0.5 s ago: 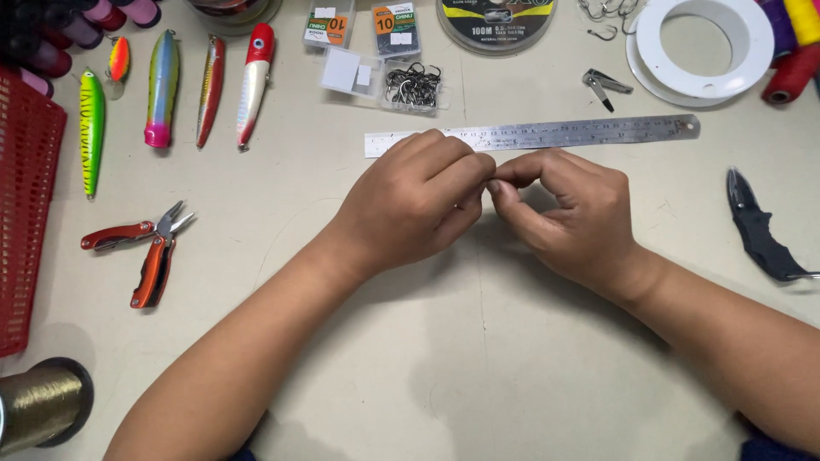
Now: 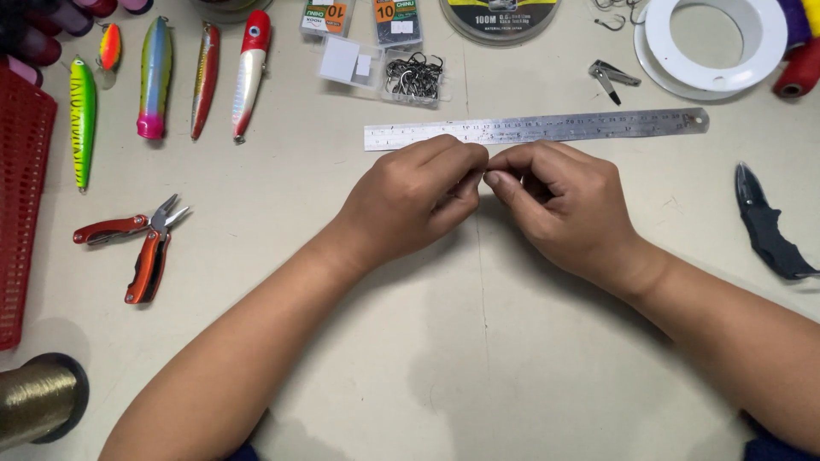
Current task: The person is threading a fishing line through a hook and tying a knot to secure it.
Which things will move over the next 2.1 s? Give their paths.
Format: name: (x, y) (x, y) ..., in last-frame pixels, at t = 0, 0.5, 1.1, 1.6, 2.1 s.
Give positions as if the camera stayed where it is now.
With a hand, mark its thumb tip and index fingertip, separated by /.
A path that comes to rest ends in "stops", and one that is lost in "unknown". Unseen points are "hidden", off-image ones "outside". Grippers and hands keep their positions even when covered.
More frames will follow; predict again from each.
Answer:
thin clear fishing line: (394, 245) (481, 268) (473, 269) stops
right hand: (496, 175)/(493, 172) (495, 179)/(492, 179) (496, 175)/(496, 175) (498, 172)/(498, 175) (480, 186)/(483, 173)

